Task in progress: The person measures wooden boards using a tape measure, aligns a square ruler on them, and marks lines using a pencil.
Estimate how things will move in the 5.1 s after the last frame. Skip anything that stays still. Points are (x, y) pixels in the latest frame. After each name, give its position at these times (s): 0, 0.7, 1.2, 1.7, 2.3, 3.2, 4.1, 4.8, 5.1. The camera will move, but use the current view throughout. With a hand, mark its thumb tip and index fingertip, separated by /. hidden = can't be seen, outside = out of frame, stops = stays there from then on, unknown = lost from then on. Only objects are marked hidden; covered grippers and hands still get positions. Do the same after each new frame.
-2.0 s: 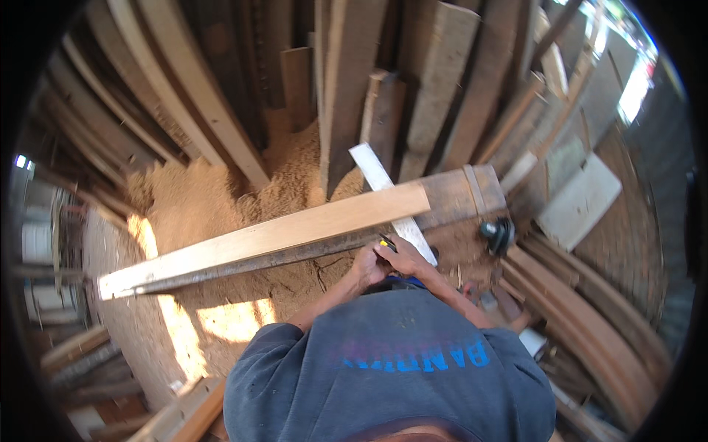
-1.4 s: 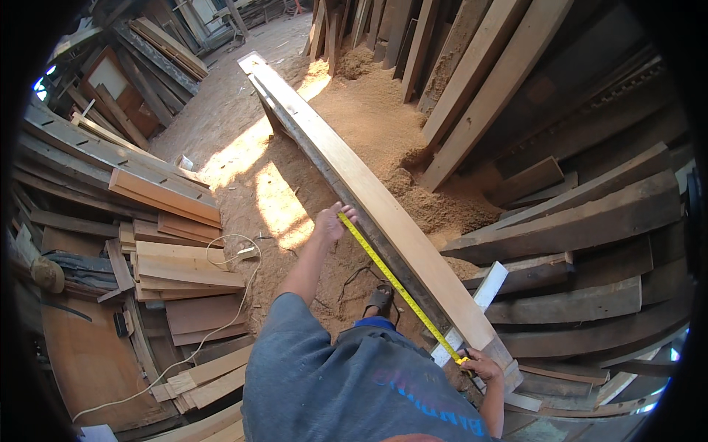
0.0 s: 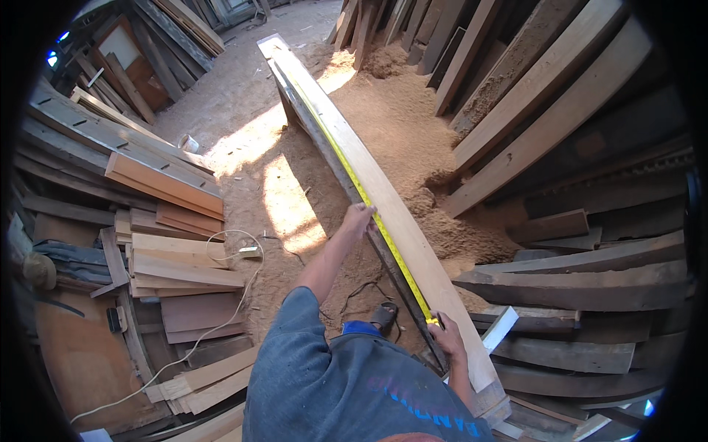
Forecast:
yellow and black tape measure: (434, 323) (425, 288) (440, 310) (486, 388) stops
black pencil: (440, 320) (430, 286) (447, 307) (492, 381) (493, 381) (496, 394) (476, 394) stops
left hand: (373, 206)/(376, 212) (371, 195)/(374, 199) (384, 219)/(379, 216) (436, 340)/(459, 324) (432, 342)/(457, 336) (436, 339)/(459, 335) stops
right hand: (430, 326)/(433, 315) (420, 291)/(425, 284) (435, 316)/(447, 305) (478, 391)/(488, 385) (481, 393)/(487, 386) (499, 393)/(496, 388) (475, 382)/(476, 382) stops

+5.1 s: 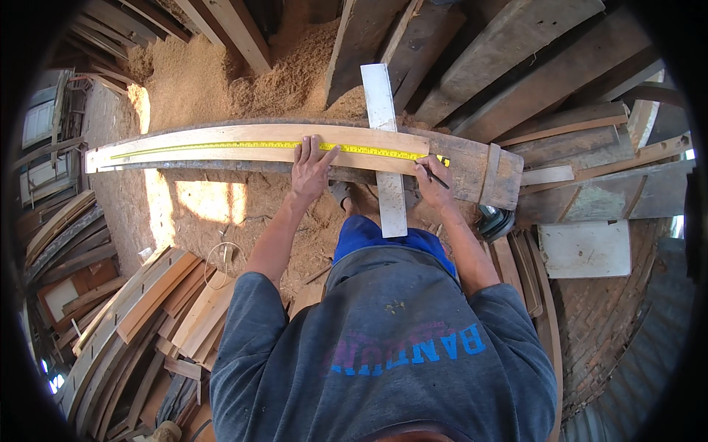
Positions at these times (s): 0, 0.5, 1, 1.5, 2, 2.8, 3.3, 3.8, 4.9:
yellow and black tape measure: (441, 160) (442, 160) (442, 161) (442, 161) (442, 161) (442, 161) (436, 160) (440, 166) (372, 207)
black pencil: (435, 176) (435, 176) (436, 176) (436, 176) (435, 179) (435, 175) (442, 150) (450, 156) (377, 208)
right hand: (417, 166)/(421, 164) (417, 166)/(421, 164) (418, 167)/(421, 164) (418, 168)/(422, 164) (417, 168)/(420, 166) (418, 166)/(419, 166) (437, 151)/(442, 141) (438, 159)/(444, 155) (364, 216)/(365, 205)

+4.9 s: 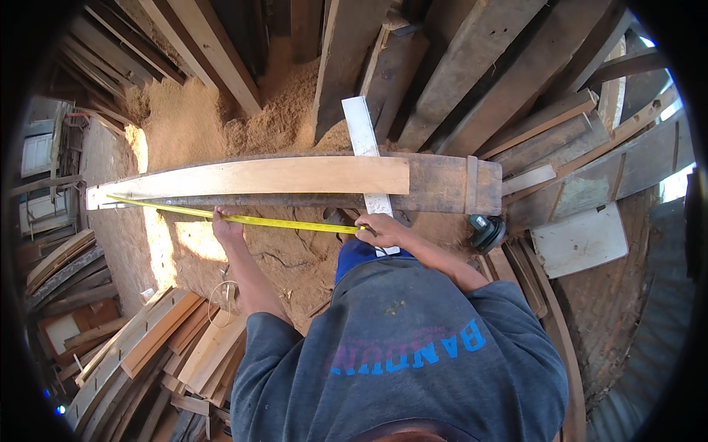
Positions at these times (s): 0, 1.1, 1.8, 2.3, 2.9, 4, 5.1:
yellow and black tape measure: (364, 230) (450, 201) (443, 187) (439, 182) (448, 178) (305, 206) (320, 209)
black pencil: (368, 229) (451, 199) (465, 164) (459, 136) (466, 183) (314, 195) (354, 188)
left hand: (213, 209)/(216, 209) (357, 200)/(349, 165) (351, 196)/(358, 155) (350, 197)/(358, 156) (349, 198)/(360, 157) (304, 200)/(306, 203) (185, 197)/(192, 195)
right hand: (357, 236)/(357, 228) (439, 195)/(445, 192) (453, 163)/(458, 167) (446, 129)/(449, 145) (436, 181)/(464, 178) (308, 212)/(317, 191) (349, 200)/(348, 194)

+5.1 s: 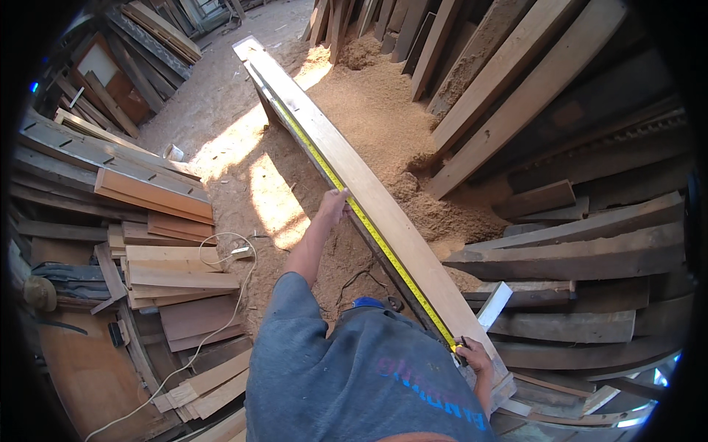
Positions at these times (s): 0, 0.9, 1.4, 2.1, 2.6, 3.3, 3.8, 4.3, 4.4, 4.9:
yellow and black tape measure: (458, 348) (445, 338) (417, 294) (408, 266) (481, 326) (497, 370) (490, 363) stops
black pencil: (465, 343) (454, 334) (424, 292) (414, 264) (484, 318) (498, 361) (513, 366) (489, 376) (483, 374) (479, 372)
left hand: (350, 191)/(354, 197) (333, 169)/(339, 173) (348, 189)/(352, 193) (363, 206)/(366, 209) (409, 275)/(416, 251) (435, 335)/(460, 323) (435, 332)/(459, 323) stops
right hand: (456, 346)/(454, 339) (446, 339)/(447, 330) (415, 296)/(419, 290) (406, 266)/(411, 259) (469, 328)/(481, 325) (486, 372)/(493, 366) (509, 360)/(504, 364) (490, 370)/(488, 371) (483, 369)/(482, 370) (478, 361)/(478, 361)

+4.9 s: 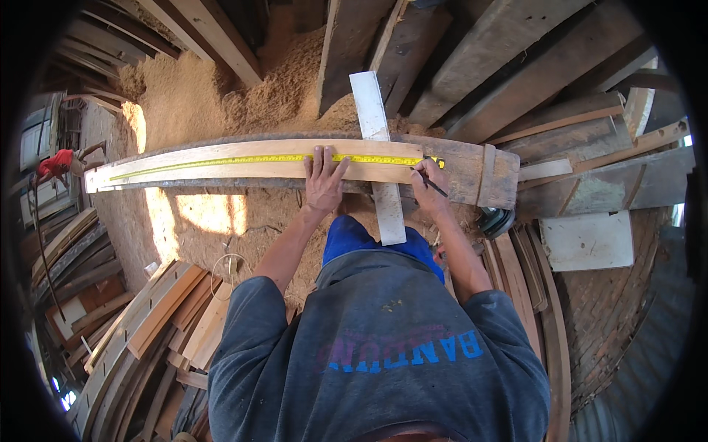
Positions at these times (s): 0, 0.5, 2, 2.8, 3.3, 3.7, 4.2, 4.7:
yellow and black tape measure: (436, 162) hidden (435, 163) (432, 174) (437, 188) (394, 243) (359, 223) (338, 218)
black pencil: (430, 182) (427, 180) (434, 176) (441, 162) (448, 168) (399, 221) (360, 216) hidden
right hand: (414, 173)/(418, 172) (412, 170)/(416, 169) (415, 167)/(417, 166) (429, 172)/(433, 162) (426, 178)/(428, 179) (381, 239)/(375, 232) (351, 235)/(345, 214) (330, 228)/(324, 207)

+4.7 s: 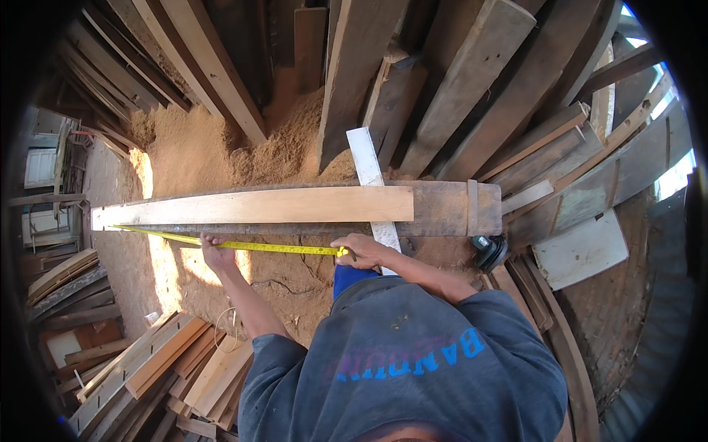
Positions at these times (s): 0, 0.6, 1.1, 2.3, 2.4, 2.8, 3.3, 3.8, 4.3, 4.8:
yellow and black tape measure: (344, 253) (340, 244) (378, 243) hidden hidden hidden (460, 210) stops
black pencil: hidden hidden hidden (433, 62) (439, 69) (462, 105) (402, 236) (402, 227) (406, 226) (424, 234)
metal square ruler with dark handle: (406, 62) (406, 62) (406, 62) (406, 62) (412, 61) (427, 79) (393, 194) (391, 185) (396, 183) (397, 182)
left hand: (197, 238)/(200, 236) (219, 229)/(224, 226) (329, 233)/(336, 231) (356, 228)/(355, 187) (359, 227)/(360, 187) (361, 226)/(360, 185) (367, 231)/(369, 187) (368, 235)/(390, 214) (376, 235)/(395, 213) (375, 235)/(395, 214)
right hand: (336, 266)/(330, 248) (335, 254)/(334, 244) (372, 250)/(370, 236) (420, 62)/(422, 80) (420, 57)/(424, 71) (442, 111)/(444, 113) (389, 236)/(388, 233) (385, 227)/(386, 228) (389, 227)/(391, 229) (413, 230)/(410, 235)

